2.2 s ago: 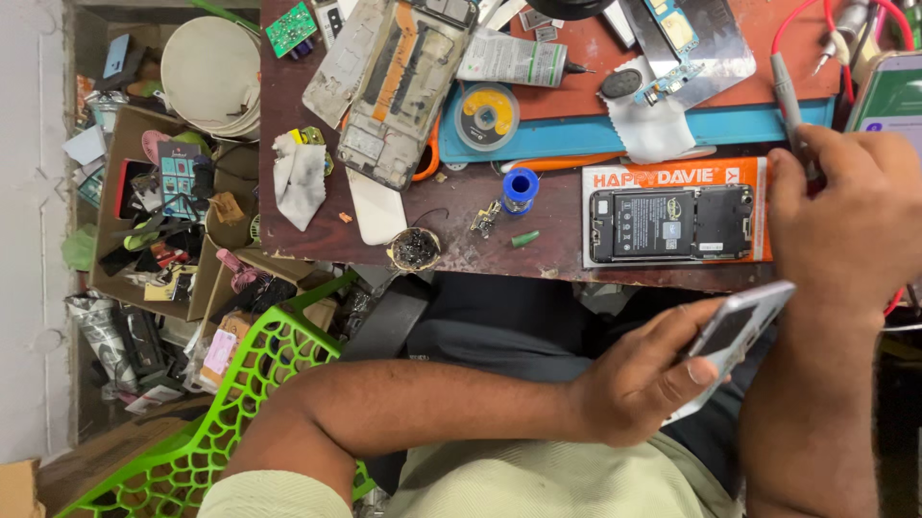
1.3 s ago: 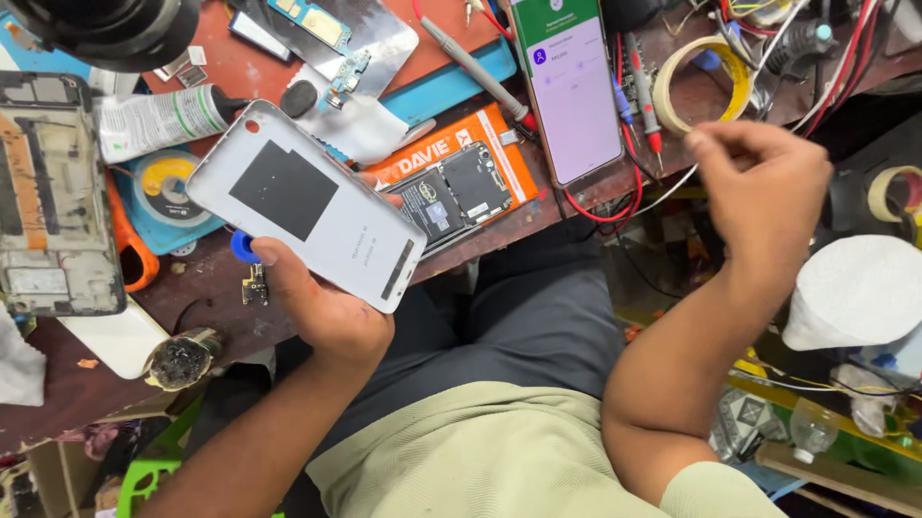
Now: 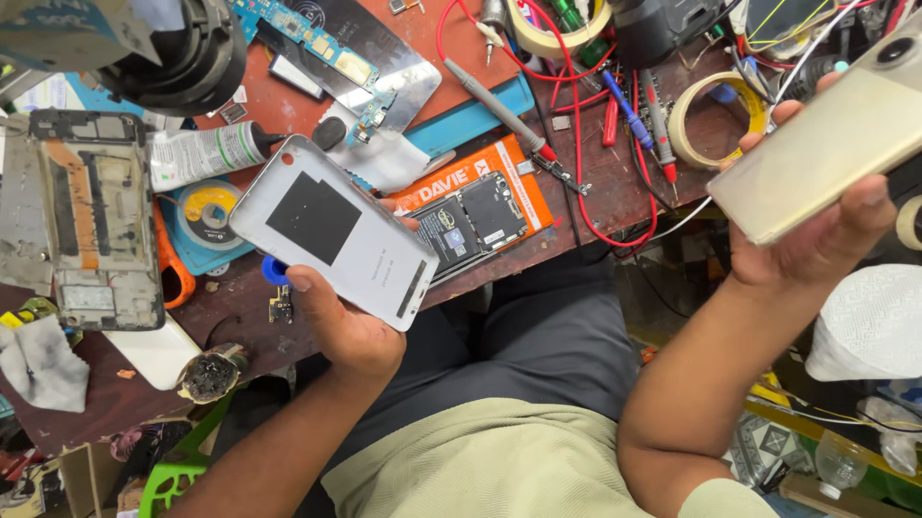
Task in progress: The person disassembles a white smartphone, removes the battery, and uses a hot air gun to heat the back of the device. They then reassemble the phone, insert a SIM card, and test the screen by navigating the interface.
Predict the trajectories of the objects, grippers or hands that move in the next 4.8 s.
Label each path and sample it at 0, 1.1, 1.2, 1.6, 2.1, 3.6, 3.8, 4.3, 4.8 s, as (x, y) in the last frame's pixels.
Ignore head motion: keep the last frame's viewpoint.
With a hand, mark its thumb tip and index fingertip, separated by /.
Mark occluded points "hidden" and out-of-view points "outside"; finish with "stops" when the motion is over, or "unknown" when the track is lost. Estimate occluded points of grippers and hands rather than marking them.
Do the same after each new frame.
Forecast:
white phone back cover: (334, 233) (405, 260) (417, 261) (524, 265) (469, 248) (529, 290) (529, 295) (514, 285) (411, 236)
smartphone with lit green and purple screen: (828, 137) (567, 98) stops
metal tweezers: hidden hidden hidden hidden hidden (97, 60) (100, 66) (249, 81) (643, 93)
left hand: (288, 273)/(350, 193) (367, 302)/(402, 228) (383, 303)/(413, 232) (502, 315)/(514, 243) (439, 268)/(456, 205) (513, 371)/(515, 275) (512, 375)/(517, 278) (500, 367)/(509, 262) (363, 281)/(435, 196)
right hand: (861, 195)/(829, 110) (641, 128)/(695, 71) (654, 122)/(712, 57) (582, 145)/(586, 131) (521, 230)/(515, 208) (183, 61)/(182, 44) (199, 77)/(171, 50) (328, 83)/(327, 73) (718, 90)/(698, 89)

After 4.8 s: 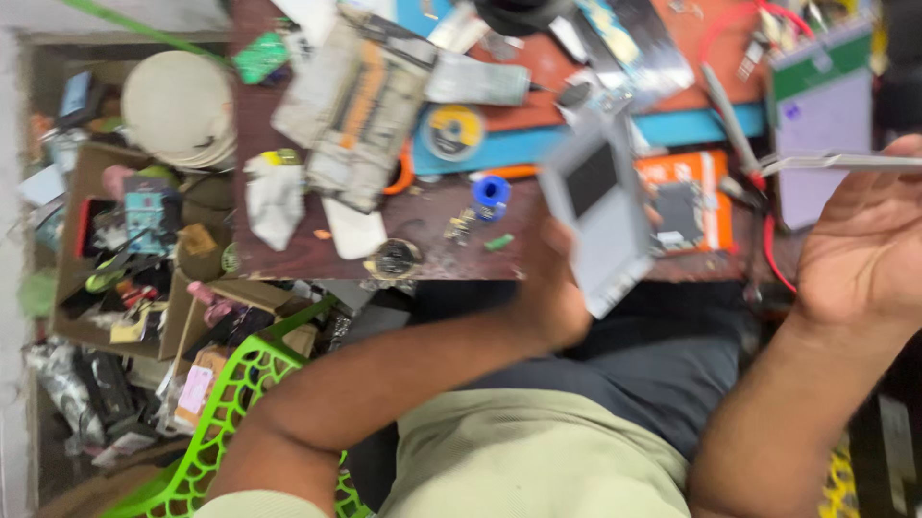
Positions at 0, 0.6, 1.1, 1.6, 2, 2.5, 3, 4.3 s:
white phone back cover: (598, 209) (533, 165) (496, 176) (491, 192) (484, 190) (470, 195) (485, 200) (492, 210)
metal tweezers: (847, 163) (772, 256) (703, 345) (692, 356) (689, 348) (677, 379) (699, 351) (700, 371)
left hand: (550, 229)/(624, 184) (499, 226)/(582, 160) (461, 259)/(544, 166) (469, 268)/(531, 162) (471, 283)/(512, 162) (463, 290)/(496, 173) (473, 293)/(521, 175) (487, 263)/(548, 197)
right hand: outside/(918, 175) (795, 274)/(807, 252) (652, 326)/(695, 306) (620, 334)/(630, 305) (618, 330)/(610, 302) (606, 356)/(613, 335) (618, 333)/(621, 308) (635, 357)/(606, 315)

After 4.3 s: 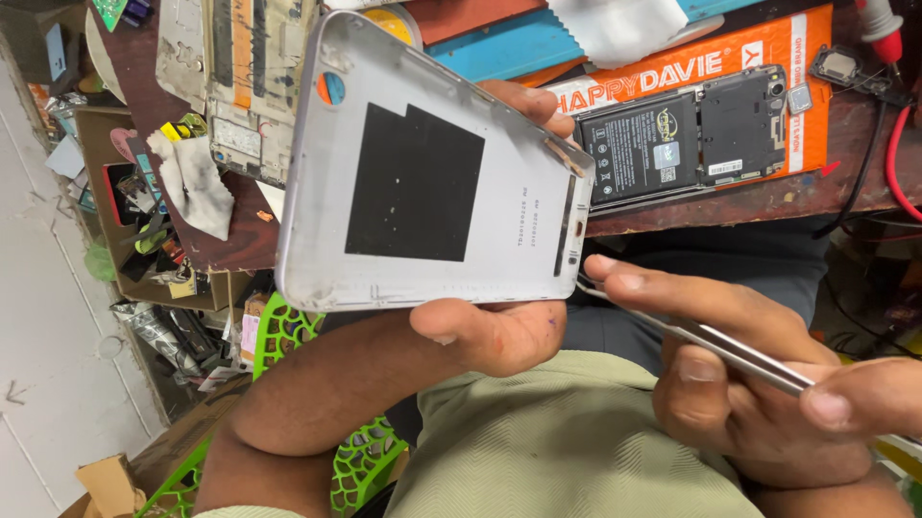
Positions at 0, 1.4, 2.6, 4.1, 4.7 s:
white phone back cover: (436, 178) (438, 185) (521, 119) (641, 2) (626, 27)
metal tweezers: (756, 363) (755, 381) (832, 243) (910, 66) (901, 22)
left hand: (413, 283)/(533, 130) (409, 325)/(503, 127) (440, 183)/(592, 112) outside (537, 53)/outside
right hand: (665, 338)/(625, 285) (717, 368)/(636, 274) (688, 205)/(768, 224) (828, 29)/(858, 69) outside/(858, 35)

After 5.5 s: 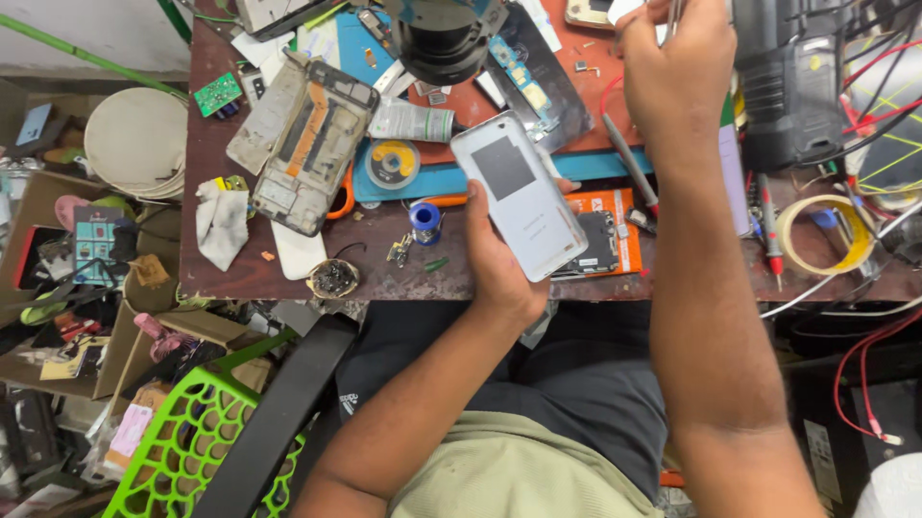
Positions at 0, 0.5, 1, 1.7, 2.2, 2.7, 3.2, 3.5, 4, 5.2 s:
white phone back cover: (519, 194) (533, 196) (540, 194) (556, 211) (558, 218) (573, 234) (588, 243) (589, 245) (589, 246) (582, 256)
metal tweezers: (673, 20) hidden hidden (631, 230) (610, 229) (675, 223) (680, 210) (684, 213) (682, 219) (632, 210)
left hand: (468, 184)/(536, 162) (484, 182)/(553, 166) (506, 183)/(568, 180) (554, 241)/(564, 189) (550, 252)/(565, 195) (566, 269)/(572, 207) (590, 299)/(580, 205) (586, 300)/(582, 207) (585, 300)/(585, 208) (575, 297)/(575, 221)

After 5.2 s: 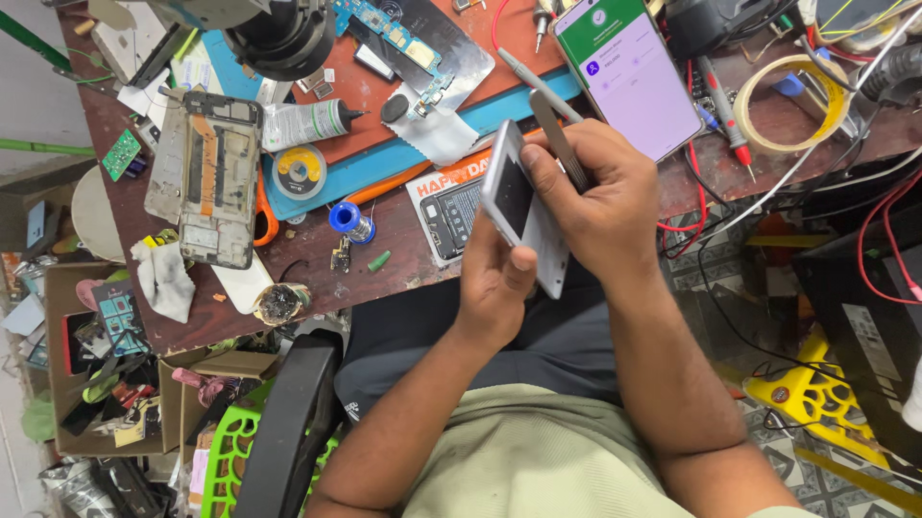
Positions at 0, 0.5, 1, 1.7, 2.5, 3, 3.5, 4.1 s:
white phone back cover: (524, 209) (547, 231) (547, 231) (556, 237) (484, 296) (440, 315) (432, 327) (488, 338)
metal tweezers: (562, 144) (534, 166) (594, 155) (568, 174) hidden hidden hidden hidden
opened phone with black battery: (454, 219) (454, 219) (454, 219) (454, 219) (454, 219) (454, 219) (498, 203) (493, 205)
left hand: (521, 255)/(514, 172) (511, 186)/(507, 145) (499, 184)/(501, 166) (508, 197)/(516, 174) (434, 262)/(444, 229) (393, 284)/(399, 247) (388, 296)/(396, 256) (446, 302)/(459, 265)
right hand: (532, 151)/(533, 144) (531, 180)/(531, 156) (572, 166)/(572, 151) (560, 192)/(555, 138) unknown

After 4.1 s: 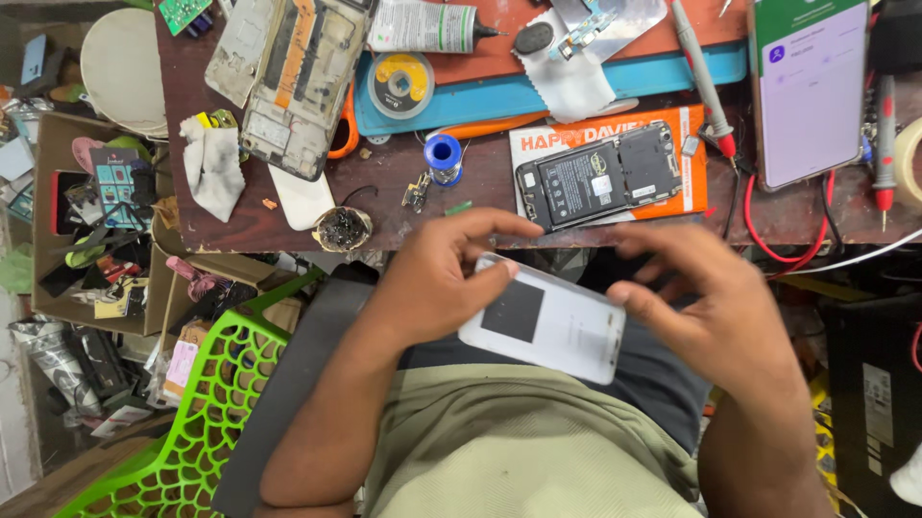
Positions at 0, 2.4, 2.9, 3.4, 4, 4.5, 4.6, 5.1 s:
white phone back cover: (545, 318) (456, 135) (428, 104) (378, 73) (395, 73) (393, 76) (393, 74) (391, 81)
dark grey handled tool: hidden hidden hidden (652, 2) outside outside outside (695, 63)
white cleaning cloth: (568, 78) (568, 78) (568, 78) (568, 78) (622, 26) outside (647, 12) (547, 38)
left hand: (508, 270)/(531, 233) (367, 104)/(357, 61) (333, 79)/(318, 33) (267, 49)/(247, 1) (284, 53)/(265, 5) (281, 55)/(261, 11) stops

